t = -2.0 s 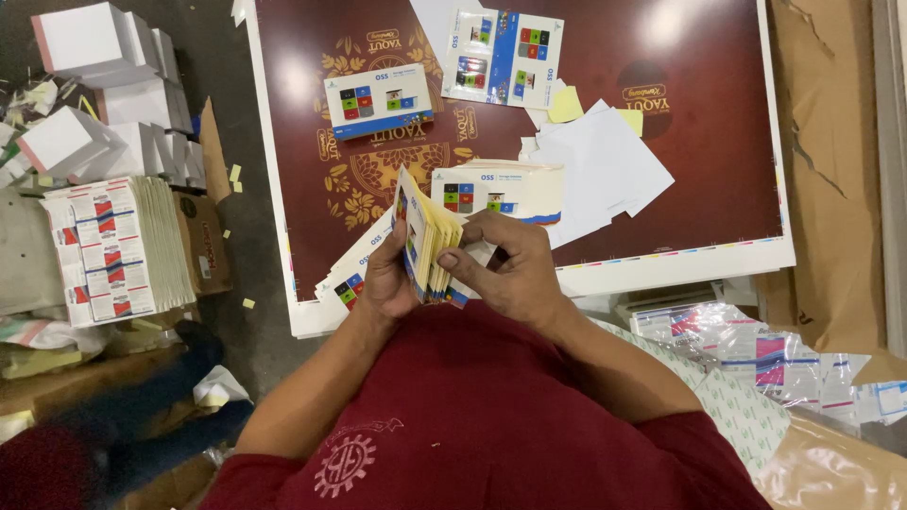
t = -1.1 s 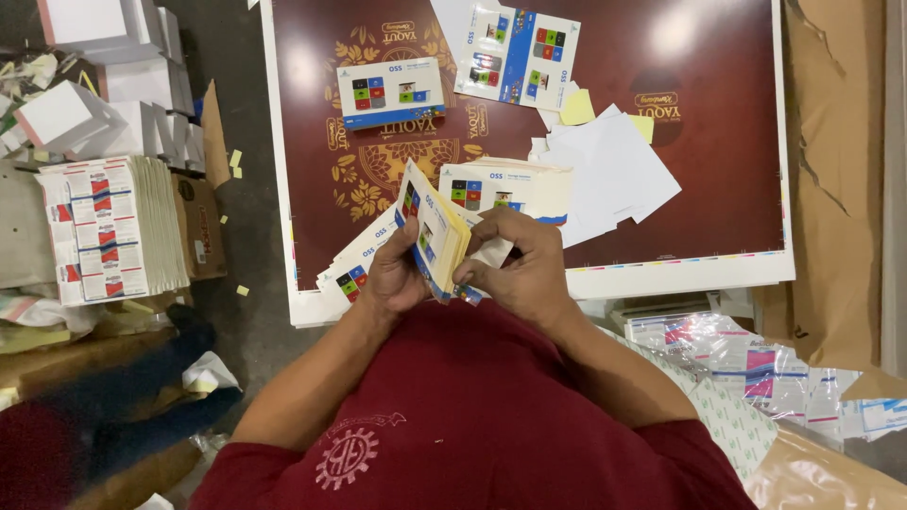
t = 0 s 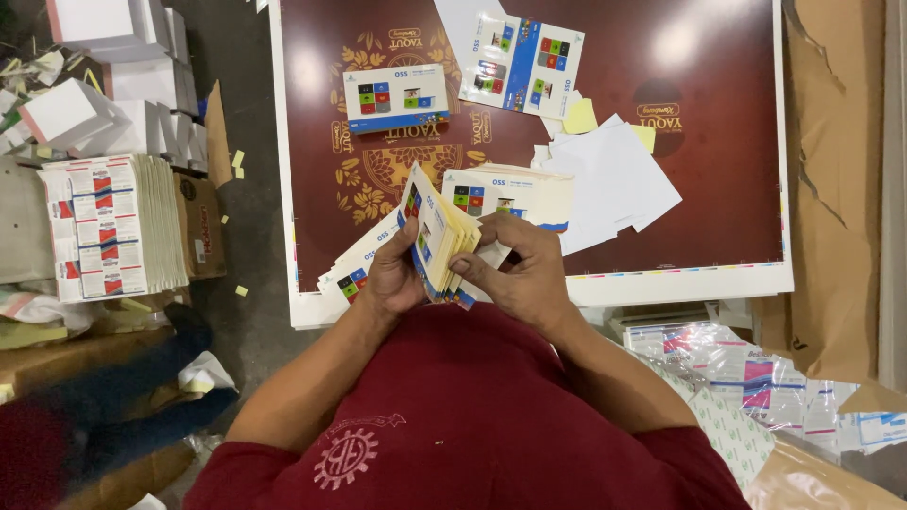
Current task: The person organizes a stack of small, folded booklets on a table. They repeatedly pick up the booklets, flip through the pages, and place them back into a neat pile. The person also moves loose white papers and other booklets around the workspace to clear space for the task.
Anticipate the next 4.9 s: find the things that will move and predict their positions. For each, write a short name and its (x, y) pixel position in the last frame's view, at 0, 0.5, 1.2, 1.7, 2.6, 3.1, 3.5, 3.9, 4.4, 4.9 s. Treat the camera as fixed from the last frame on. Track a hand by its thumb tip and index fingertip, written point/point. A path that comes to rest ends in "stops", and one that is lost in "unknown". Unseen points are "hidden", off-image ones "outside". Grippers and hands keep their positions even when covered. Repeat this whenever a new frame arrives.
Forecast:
left hand: (407, 220)/(451, 210) (408, 220)/(447, 208) (406, 219)/(434, 198) (409, 218)/(426, 213) (408, 217)/(427, 206) stops
right hand: (452, 263)/(463, 249) (454, 261)/(463, 249) (480, 239)/(478, 223) (512, 233)/(491, 230) (484, 251)/(476, 231) (477, 251)/(474, 230) (470, 255)/(468, 237) (465, 254)/(464, 242) (465, 249)/(459, 245) (481, 245)/(474, 227)

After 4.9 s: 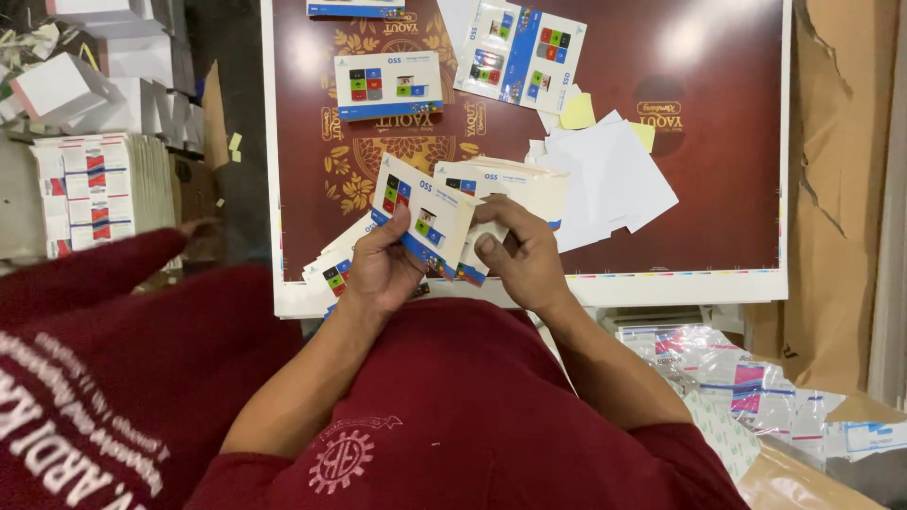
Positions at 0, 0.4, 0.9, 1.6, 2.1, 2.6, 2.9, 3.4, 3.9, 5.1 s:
small bunch of OSS booklets: (425, 218) (428, 222) (427, 223) (429, 223) (428, 224) (419, 225) (414, 262) (416, 252) (409, 252) hidden
uneven stack of OSS booklets: (500, 190) (500, 190) (500, 190) (500, 190) (500, 190) (500, 190) (500, 190) (500, 190) (477, 193) (535, 221)
left hand: (400, 209)/(427, 196) (404, 211)/(428, 195) (401, 212)/(427, 196) (401, 213)/(426, 199) (400, 212)/(425, 198) (401, 225)/(408, 208) (408, 268)/(405, 236) (409, 254)/(385, 218) (411, 241)/(382, 192) (484, 228)/(504, 212)
right hand: (477, 240)/(471, 221) (462, 252)/(471, 229) (462, 246)/(467, 230) (462, 243)/(463, 232) (464, 240)/(463, 232) (480, 240)/(477, 213) (461, 272)/(456, 236) (488, 228)/(485, 191) (498, 215)/(514, 159) (584, 214)/(636, 177)

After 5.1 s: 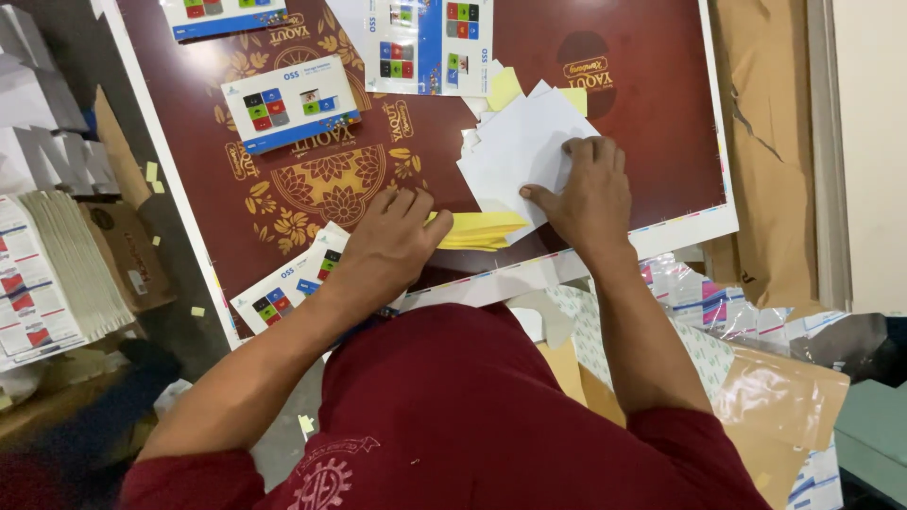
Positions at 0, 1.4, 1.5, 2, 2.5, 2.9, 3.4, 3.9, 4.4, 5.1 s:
small bunch of OSS booklets: hidden (363, 273) (363, 273) (363, 273) (363, 273) (363, 273) (363, 273) (363, 273) (345, 250) (404, 209)
uneven stack of OSS booklets: (468, 229) (420, 204) (421, 202) (384, 176) (271, 98) (281, 102) (286, 102) (268, 102) (282, 114) (282, 114)
neat stack of OSS booklets: (291, 105) (291, 105) (291, 105) (291, 105) (291, 105) (291, 105) (293, 135) (284, 127) (293, 124) (293, 124)
loose bunch of yellow-backed OSS booklets: (298, 283) (298, 283) (298, 283) (298, 283) (298, 283) (298, 283) (298, 283) (298, 283) (291, 301) (313, 276)
left hand: (422, 238)/(438, 217) (402, 225)/(392, 170) (398, 216)/(367, 166) (362, 196)/(326, 165) (251, 119)/(224, 106) (263, 123)/(227, 107) (265, 160)/(250, 65) (271, 173)/(248, 116) (326, 333)/(254, 252) (324, 328)/(284, 258)
right hand: (524, 194)/(568, 146) (455, 219)/(442, 186) (456, 214)/(453, 182) (420, 177)/(440, 119) (302, 87)/(321, 48) (314, 90)/(339, 44) (345, 139)/(275, 62) (337, 136)/(273, 64) (359, 300)/(350, 224) (409, 256)/(408, 181)

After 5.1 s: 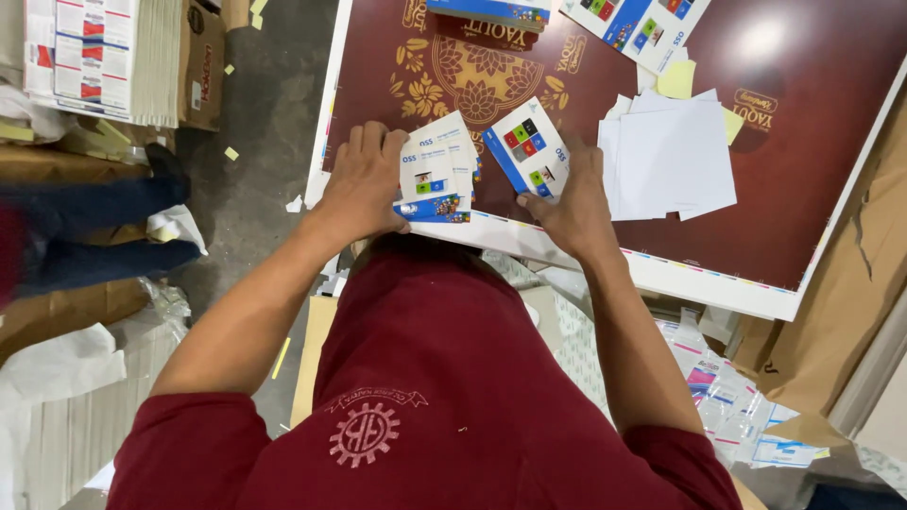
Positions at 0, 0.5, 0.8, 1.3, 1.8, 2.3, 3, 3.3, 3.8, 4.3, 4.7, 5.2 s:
small bunch of OSS booklets: (529, 156) (502, 178) (445, 211) (439, 213) hidden hidden hidden hidden hidden hidden hidden hidden
loose bunch of yellow-backed OSS booklets: (422, 173) (431, 170) (431, 168) (433, 178) (465, 190) (464, 167) (470, 139) (475, 120) (476, 128) (447, 141) (447, 146) (454, 151)
left hand: (402, 228)/(406, 141) (410, 221)/(400, 140) (401, 211)/(399, 150) (390, 202)/(402, 157) (416, 170)/(432, 160) (412, 149)/(422, 127) (438, 115)/(442, 82) (452, 119)/(440, 57) (430, 95)/(429, 76) (452, 120)/(456, 41) (427, 124)/(469, 53) (454, 134)/(479, 59)
right hand: (522, 201)/(567, 129) (524, 194)/(520, 151) (482, 214)/(450, 157) (476, 211)/(447, 136) (489, 199)/(493, 140) (482, 188)/(536, 136) (483, 155)/(533, 115) (483, 145)/(516, 112) (484, 143)/(521, 116) (459, 165)/(461, 134) (473, 172)/(475, 138) (471, 172)/(472, 137)

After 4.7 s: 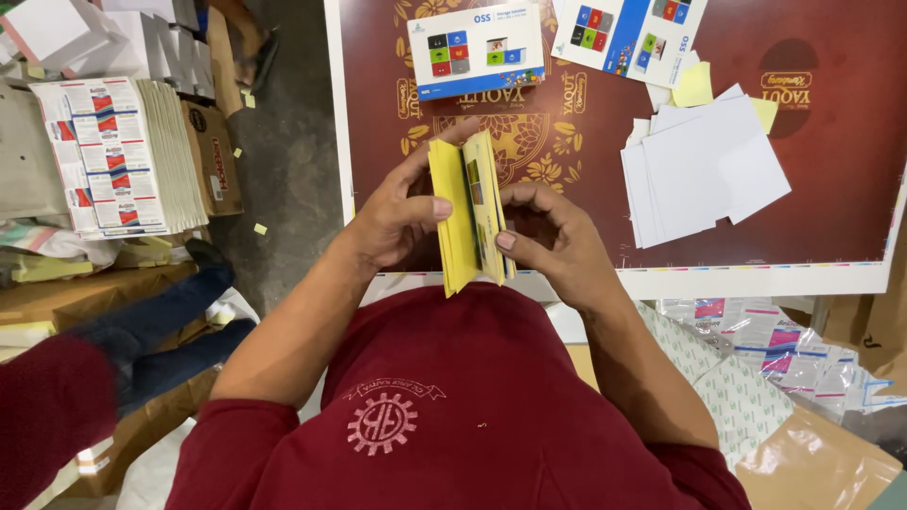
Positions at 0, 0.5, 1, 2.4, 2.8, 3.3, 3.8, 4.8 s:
loose bunch of yellow-backed OSS booklets: (469, 210) (478, 212) (476, 194) stops
left hand: (447, 210)/(474, 124) (474, 213)/(485, 125) (465, 191)/(498, 118) (468, 200)/(493, 122) (453, 186)/(488, 113) (476, 203)/(475, 116) (455, 190)/(480, 116) (480, 202)/(476, 114)
right hand: (499, 239)/(495, 203) (496, 239)/(491, 201) (528, 225)/(520, 192) (522, 228)/(540, 166) (516, 221)/(517, 198) (489, 239)/(503, 206) (521, 222)/(510, 197) (528, 216)/(513, 192)

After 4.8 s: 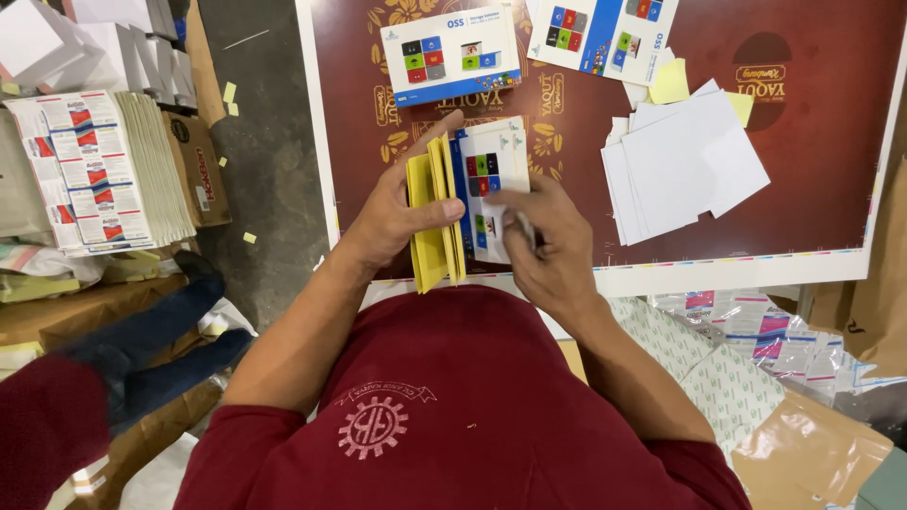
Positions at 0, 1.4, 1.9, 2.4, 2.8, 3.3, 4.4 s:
single white sheet: hidden (520, 168) (596, 160) stops
left hand: (461, 210)/(456, 119) (474, 203)/(449, 122) (480, 206)/(460, 121) (481, 207)/(468, 120) (445, 185)/(460, 122) (446, 192)/(466, 126) (473, 246)/(419, 96)
right hand: (510, 221)/(494, 197) (556, 192)/(542, 190) (641, 185)/(683, 153) (491, 235)/(499, 184) (494, 225)/(493, 202) (489, 230)/(482, 212) (490, 238)/(484, 212)

